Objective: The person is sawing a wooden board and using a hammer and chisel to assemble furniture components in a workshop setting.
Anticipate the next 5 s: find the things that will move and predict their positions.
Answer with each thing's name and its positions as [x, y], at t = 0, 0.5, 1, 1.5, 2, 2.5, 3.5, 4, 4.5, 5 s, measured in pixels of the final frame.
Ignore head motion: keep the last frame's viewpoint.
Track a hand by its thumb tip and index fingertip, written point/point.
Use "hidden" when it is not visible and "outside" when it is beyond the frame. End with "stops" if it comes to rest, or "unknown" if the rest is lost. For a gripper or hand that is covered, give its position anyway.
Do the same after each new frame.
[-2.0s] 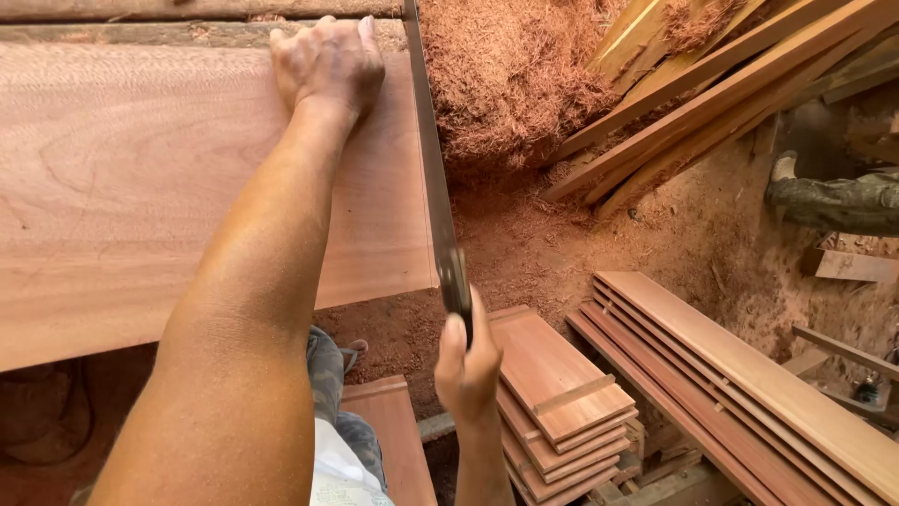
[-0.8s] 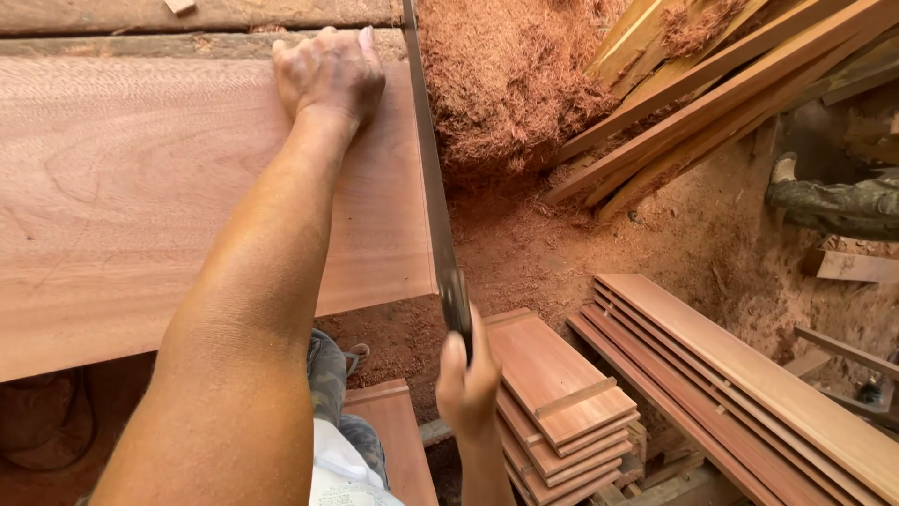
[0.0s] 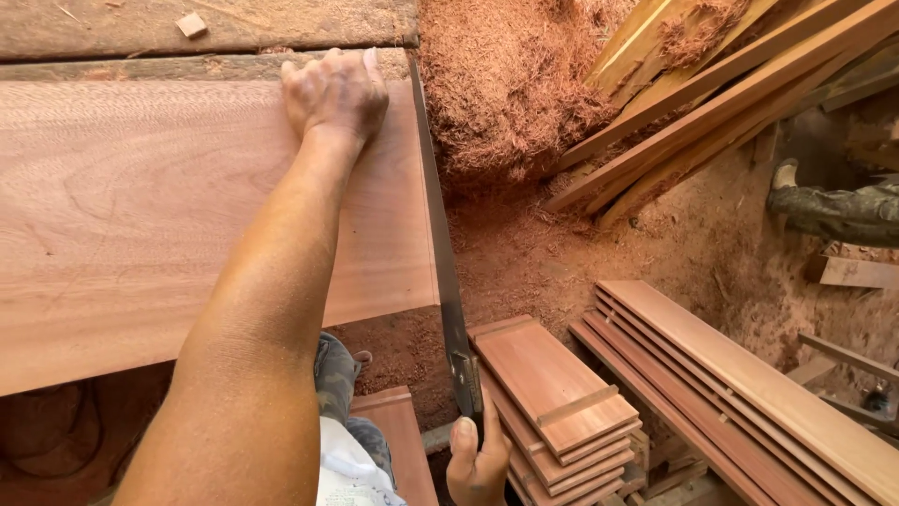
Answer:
hand saw with dark handle: [444, 253] [424, 91] [419, 92] [436, 111] [448, 203] [440, 122] [447, 195] [457, 234] [453, 236] [449, 187]
left hand: [367, 53]/[352, 91] [369, 56]/[353, 97] [374, 67]/[356, 76] [406, 139]/[368, 88] [411, 140]/[370, 86] [412, 141]/[372, 87] [412, 134]/[372, 80] stops
right hand: [469, 416]/[480, 378] [449, 206]/[453, 173] [442, 218]/[454, 181] [463, 215]/[470, 181] [469, 350]/[474, 308] [459, 222]/[463, 182] [469, 330]/[469, 290] [481, 370]/[486, 330] [474, 372]/[482, 334] [463, 333]/[473, 295]

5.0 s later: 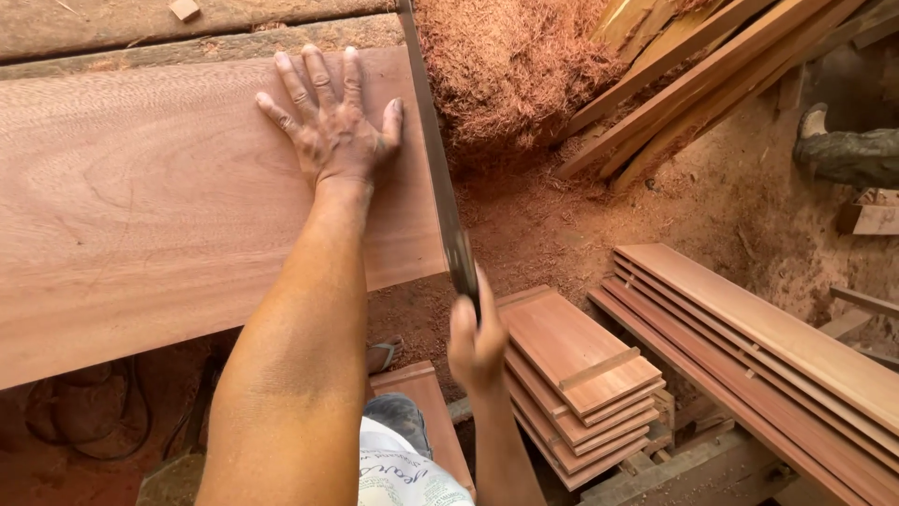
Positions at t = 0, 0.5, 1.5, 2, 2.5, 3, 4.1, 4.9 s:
hand saw with dark handle: [437, 155] [435, 114] [431, 98] [440, 158] [441, 113] [437, 79] [441, 85] [453, 201]
right hand: [466, 306]/[473, 266] [459, 226]/[461, 189] [457, 213]/[460, 176] [471, 299]/[474, 262] [465, 229]/[464, 192] [463, 177]/[470, 140] [461, 174]/[471, 138] [482, 347]/[492, 311]

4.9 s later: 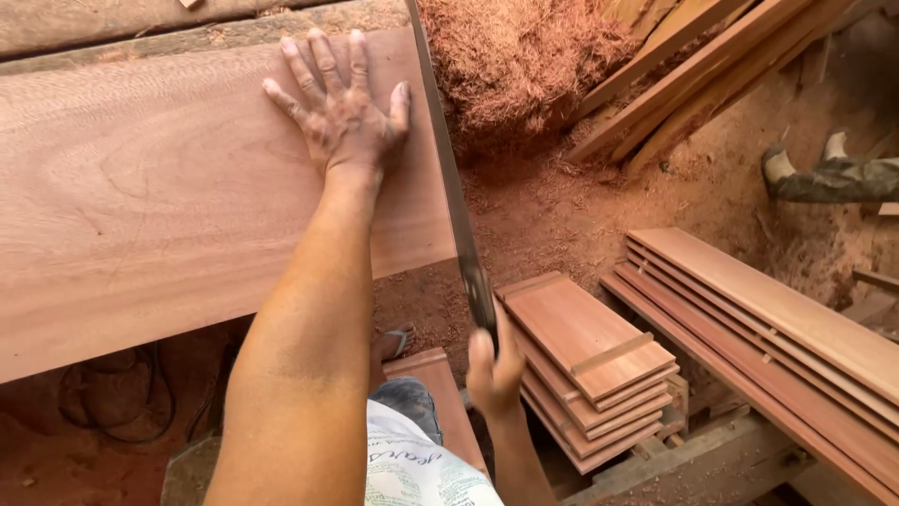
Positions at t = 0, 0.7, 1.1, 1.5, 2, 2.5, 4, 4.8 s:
hand saw with dark handle: [452, 190] [455, 189] [435, 85] [456, 203] [462, 217] [456, 192] [464, 211] [450, 105]
right hand: [484, 334]/[493, 298] [490, 331]/[492, 293] [464, 182]/[468, 145] [496, 344]/[499, 303] [499, 356]/[503, 317] [488, 335]/[494, 297] [500, 354]/[505, 315] [475, 202]/[477, 167]

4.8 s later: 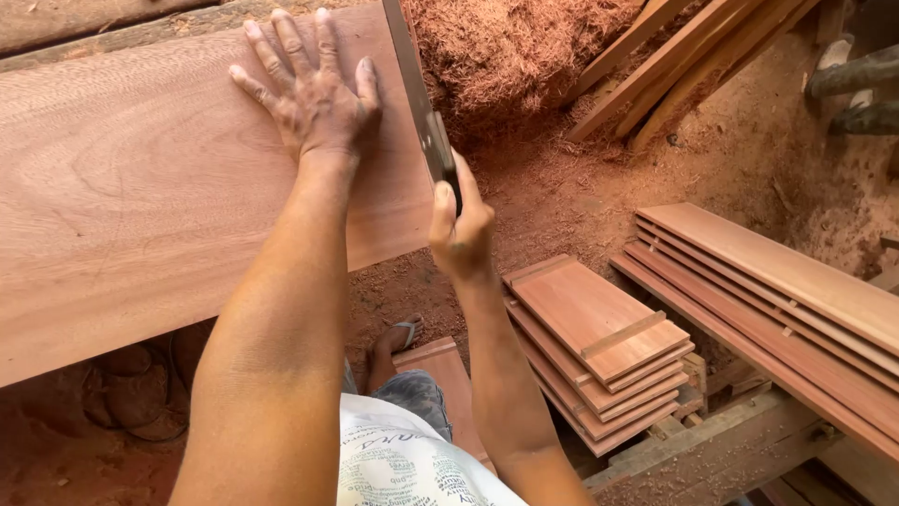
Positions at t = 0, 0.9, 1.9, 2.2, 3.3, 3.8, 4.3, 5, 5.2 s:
hand saw with dark handle: [416, 87] [410, 74] [440, 186] [420, 124] [433, 177] [434, 172] [429, 160] [410, 96] [402, 81]
wide pinkish wooden board: [171, 186] [171, 186] [171, 186] [171, 186] [171, 186] [171, 186] [171, 186] [171, 186] [138, 177]
left hand: [363, 59]/[317, 6] [361, 55]/[310, 2] [358, 56]/[310, 3] [355, 54]/[310, 2] [356, 49]/outside [357, 54]/[312, 6] [361, 55]/outside [362, 67]/[315, 15] [370, 83]/[328, 28]
right hand: [448, 186]/[449, 151] [440, 166]/[445, 122] [477, 318]/[480, 280] [459, 265]/[461, 227] [471, 318]/[476, 280] [470, 304]/[474, 267] [463, 285]/[468, 248] [444, 201]/[451, 163] [440, 196]/[444, 154]

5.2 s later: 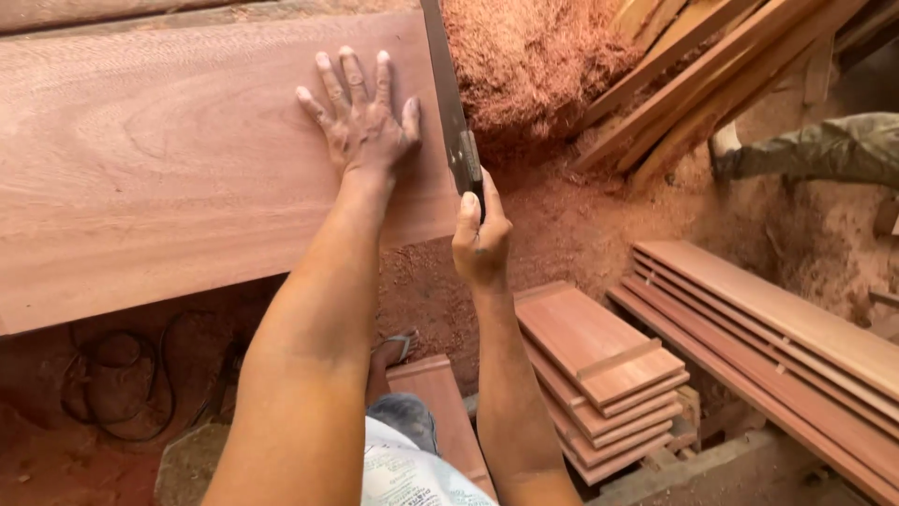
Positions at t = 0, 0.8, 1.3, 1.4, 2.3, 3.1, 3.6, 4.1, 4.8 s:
hand saw with dark handle: [447, 91] [464, 208] [462, 197] [470, 254] [458, 173] [470, 254] [458, 166] stops
wide pinkish wooden board: [208, 157] [243, 141] stops
left hand: [412, 98]/[380, 51] [407, 91]/[377, 44] [409, 91]/[377, 42] [409, 88]/[373, 39] [410, 86]/[378, 44] [404, 81]/[374, 34] [407, 85]/[375, 51] [411, 79]/[381, 62] [411, 85]/[377, 37]
right hand: [472, 194]/[477, 159] [488, 343]/[494, 308] [489, 330]/[494, 298] [497, 386]/[504, 353] [479, 282]/[486, 248] [497, 385]/[502, 349] [480, 274]/[488, 241] [479, 279]/[480, 246] [473, 258]/[483, 225]

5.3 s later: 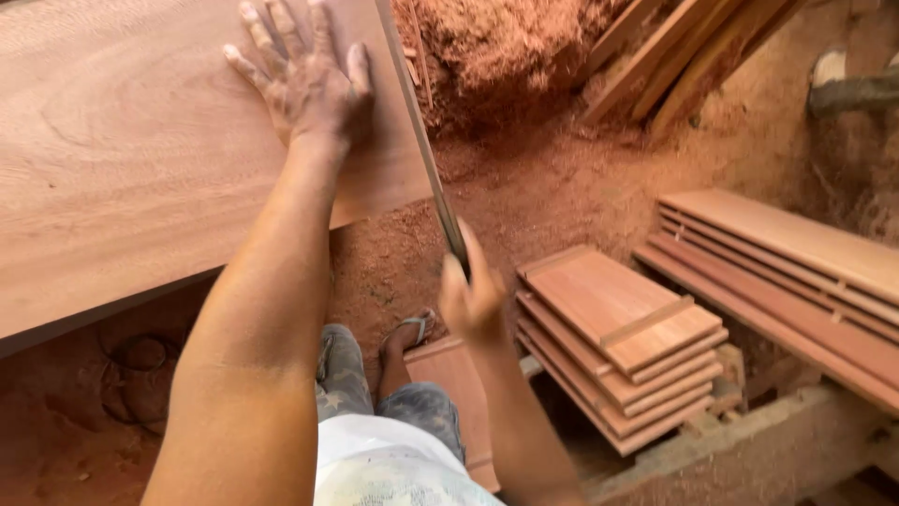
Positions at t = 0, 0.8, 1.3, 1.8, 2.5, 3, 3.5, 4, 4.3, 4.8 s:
hand saw with dark handle: [423, 141] [410, 76] [446, 189] [440, 163] [450, 179] [452, 188] [552, 106] [548, 349] [548, 366] [555, 372]
wide pinkish wooden board: [171, 135] [171, 135] [171, 135] [171, 135] [171, 135] [171, 135] [171, 135] [171, 135] [154, 158] outside
left hand: [359, 45]/outside [358, 34]/outside [363, 31]/outside [359, 24]/outside [362, 32]/outside [363, 30]/outside [364, 33]/outside [404, 171]/[384, 87] [270, 219]/[311, 167] [103, 161]/[197, 76]
right hand: [452, 260]/[459, 225] [448, 190]/[451, 151] [489, 329]/[492, 291] [476, 289]/[479, 250] [496, 334]/[495, 297] [496, 337]/[501, 301] [534, 281]/[529, 245] [531, 438]/[542, 415] [525, 456]/[532, 438] [527, 455]/[546, 436]

